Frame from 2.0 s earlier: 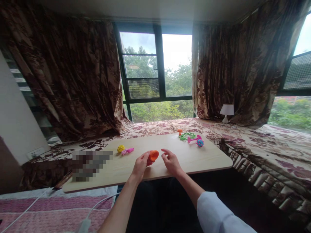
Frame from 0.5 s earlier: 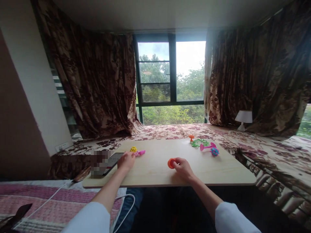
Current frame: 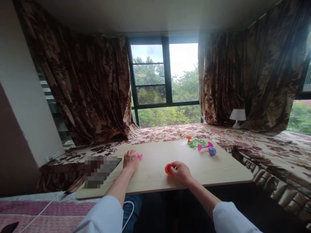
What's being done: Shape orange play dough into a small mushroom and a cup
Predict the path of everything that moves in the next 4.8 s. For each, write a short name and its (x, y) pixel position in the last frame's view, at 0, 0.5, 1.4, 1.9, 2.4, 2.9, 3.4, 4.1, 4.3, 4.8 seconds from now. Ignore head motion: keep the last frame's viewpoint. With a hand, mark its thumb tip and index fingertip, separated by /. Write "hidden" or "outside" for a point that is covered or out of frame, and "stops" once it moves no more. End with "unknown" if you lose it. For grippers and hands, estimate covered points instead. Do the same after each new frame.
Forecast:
magenta play dough piece: (140, 157) (143, 153) (162, 168) hidden hidden hidden hidden (191, 165) (191, 166) (193, 168)
left hand: (142, 157)/(142, 158) (147, 154)/(147, 152) (157, 159)/(162, 157) (155, 158)/(156, 155) (156, 166)/(155, 165) (156, 166)/(155, 166) (156, 167)/(156, 167) (156, 167)/(155, 166) (156, 167)/(155, 167) (156, 168)/(156, 169)
right hand: (172, 167)/(171, 170) (173, 166)/(171, 169) (174, 161)/(170, 159) (183, 158)/(179, 157) (189, 167)/(188, 171) (189, 173)/(187, 165) (180, 162)/(182, 158) (191, 164)/(187, 159) (191, 165)/(188, 159) (194, 167)/(193, 167)

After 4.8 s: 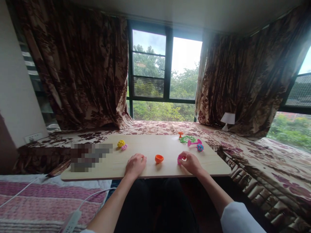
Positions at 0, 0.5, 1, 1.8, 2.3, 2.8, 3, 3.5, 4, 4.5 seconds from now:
magenta play dough piece: (180, 160) (181, 163) (180, 163) (179, 163) (167, 161) (171, 167) (171, 167) (171, 165) (170, 164) (172, 161)
left hand: (145, 158)/(145, 159) (146, 158)/(145, 160) (145, 159)/(145, 160) (144, 158)/(145, 159) (169, 166)/(169, 157) (172, 167)/(177, 163) (173, 169)/(177, 164) (175, 168)/(176, 166) (174, 167)/(175, 165) (171, 163)/(177, 167)
right hand: (181, 160)/(180, 159) (183, 158)/(181, 162) (182, 160)/(180, 161) (179, 161)/(179, 162) (171, 159)/(169, 160) (172, 166)/(169, 162) (172, 164)/(170, 165) (174, 162)/(172, 165) (174, 161)/(171, 165) (172, 167)/(169, 159)

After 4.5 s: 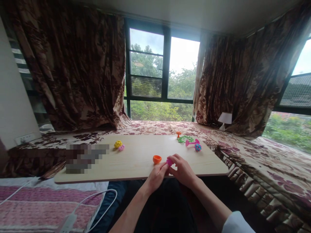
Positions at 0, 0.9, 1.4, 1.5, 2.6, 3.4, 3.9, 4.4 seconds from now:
magenta play dough piece: (170, 162) (179, 162) (178, 161) (179, 163) hidden hidden hidden hidden
left hand: (169, 164)/(174, 167) (143, 155)/(145, 157) (143, 156)/(145, 157) stops
right hand: (169, 167)/(166, 160) (179, 163)/(180, 166) (180, 160)/(178, 163) (180, 163)/(178, 165) (178, 157)/(176, 156) (173, 161)/(173, 155) (171, 156)/(173, 152) (175, 173)/(175, 163)

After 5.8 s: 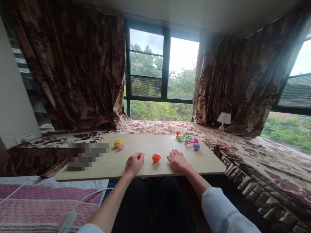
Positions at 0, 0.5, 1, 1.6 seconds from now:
right hand: (169, 158)/(171, 153) (182, 166)/(177, 162) (179, 164)/(179, 167) (171, 159)/(170, 156)

